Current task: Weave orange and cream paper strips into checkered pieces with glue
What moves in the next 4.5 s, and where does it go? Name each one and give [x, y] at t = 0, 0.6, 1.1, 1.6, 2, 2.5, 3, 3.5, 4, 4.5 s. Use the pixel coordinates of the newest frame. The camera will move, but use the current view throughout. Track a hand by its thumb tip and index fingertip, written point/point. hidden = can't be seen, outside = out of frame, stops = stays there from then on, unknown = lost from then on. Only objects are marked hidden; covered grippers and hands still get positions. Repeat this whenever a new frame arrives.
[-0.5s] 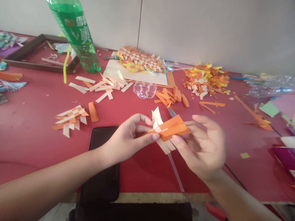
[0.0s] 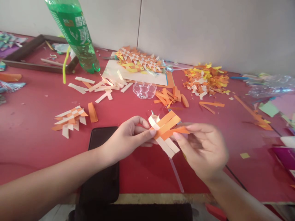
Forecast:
orange and cream woven paper strips: [164, 131] [164, 131] [161, 126] [161, 126] [158, 124] [162, 139] [163, 139] [155, 125] [149, 113] [150, 114]
pink hot glue gun: [159, 127] [159, 127] [159, 127] [159, 127] [159, 127] [163, 131] [166, 134] [169, 137] [194, 113] [187, 145]
left hand: [157, 129]/[147, 129] [161, 136]/[164, 142] [162, 131]/[165, 139] [160, 131]/[165, 137] [159, 131]/[156, 133] [164, 146]/[162, 143] [160, 152]/[157, 148] [153, 128]/[153, 129] [143, 116]/[145, 113] [144, 119]/[148, 114]
right hand: [174, 135]/[186, 129] [177, 136]/[180, 133] [166, 145]/[162, 148] [161, 147]/[157, 149] [180, 140]/[180, 132] [169, 144]/[168, 139] [165, 145]/[167, 144] [177, 140]/[172, 126] [188, 130]/[192, 116] [177, 143]/[174, 134]

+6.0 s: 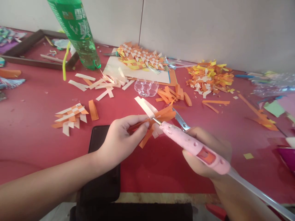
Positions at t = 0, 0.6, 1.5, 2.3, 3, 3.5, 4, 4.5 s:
orange and cream woven paper strips: [153, 118] [152, 117] [151, 114] [163, 146] [163, 154] [162, 154] [166, 140] [170, 130]
pink hot glue gun: hidden [192, 144] [179, 136] [159, 130] stops
left hand: [147, 124]/[153, 120] [146, 121]/[152, 117] [145, 116]/[148, 112] [161, 145]/[168, 147] [162, 146]/[173, 145] [162, 147]/[172, 146] [163, 138]/[164, 137] [162, 134]/[165, 131]

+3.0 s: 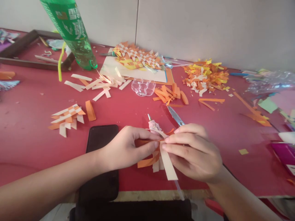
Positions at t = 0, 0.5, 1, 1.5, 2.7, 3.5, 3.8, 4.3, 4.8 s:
orange and cream woven paper strips: [160, 152] [159, 152] [162, 138] [166, 129] [163, 130] [173, 134] [167, 135] [154, 112] [152, 116]
pink hot glue gun: [156, 128] [156, 128] [156, 128] [156, 128] [156, 128] [156, 128] [156, 128] [172, 136] [192, 145]
left hand: [159, 145]/[169, 143] [159, 145]/[169, 144] [160, 137]/[160, 135] [158, 132]/[161, 129] [158, 131]/[158, 132] [157, 139]/[166, 135] [158, 134]/[158, 133] [145, 114]/[146, 114] [145, 118]/[148, 118]
right hand: [168, 149]/[164, 149] [169, 148]/[162, 147] [184, 150]/[181, 140] [171, 143]/[179, 132] [168, 143]/[181, 137] [177, 140]/[198, 125] [174, 144]/[184, 126] [182, 137]/[173, 128] [181, 145]/[175, 137]

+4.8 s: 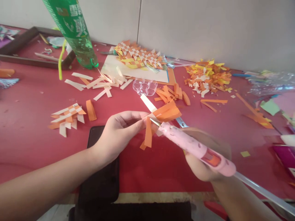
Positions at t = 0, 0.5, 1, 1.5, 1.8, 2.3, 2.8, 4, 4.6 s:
orange and cream woven paper strips: [155, 117] [154, 118] [154, 117] [149, 111] [148, 112] [148, 112] [141, 106] [164, 132] [163, 133]
pink hot glue gun: [195, 147] [197, 145] [196, 146] [194, 145] [194, 143] [194, 143] [176, 135] [184, 146] [184, 146]
left hand: [147, 119]/[150, 119] [148, 121]/[150, 119] [148, 121]/[150, 120] [143, 114]/[142, 111] [144, 116]/[142, 111] [146, 118]/[143, 114] [139, 112]/[132, 106] [163, 142]/[156, 130] [163, 143]/[155, 131]
right hand: [183, 146]/[177, 139] [186, 145]/[178, 140] [188, 141]/[185, 142] [189, 141]/[183, 139] [190, 143]/[183, 141] [191, 141]/[185, 144] [179, 137]/[174, 130] [164, 149]/[167, 145] [178, 136]/[183, 140]

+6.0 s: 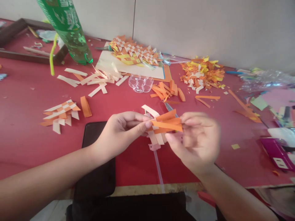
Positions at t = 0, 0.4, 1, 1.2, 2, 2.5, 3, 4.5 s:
orange and cream woven paper strips: [159, 126] [161, 134] [159, 137] [159, 136] [160, 130] [159, 133] [159, 131] [156, 124]
pink hot glue gun: [154, 145] [154, 145] [154, 145] [154, 145] [154, 145] [154, 145] [154, 145] [163, 137]
left hand: [154, 123]/[153, 123] [159, 134]/[160, 134] [158, 133]/[154, 138] [159, 133]/[157, 136] [158, 129]/[164, 140] [155, 130]/[160, 143] [155, 128]/[160, 139] [157, 128]/[158, 138]
right hand: [168, 136]/[187, 125] [171, 132]/[179, 136] [169, 133]/[176, 136] [168, 133]/[177, 136] [169, 129]/[184, 119] [171, 129]/[173, 127] [170, 137]/[172, 143] [168, 135]/[167, 120]

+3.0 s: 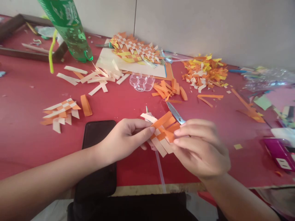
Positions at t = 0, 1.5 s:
orange and cream woven paper strips: [161, 131] [158, 124]
pink hot glue gun: [151, 124] [165, 137]
right hand: [172, 137]/[174, 143] [170, 135]/[169, 120]

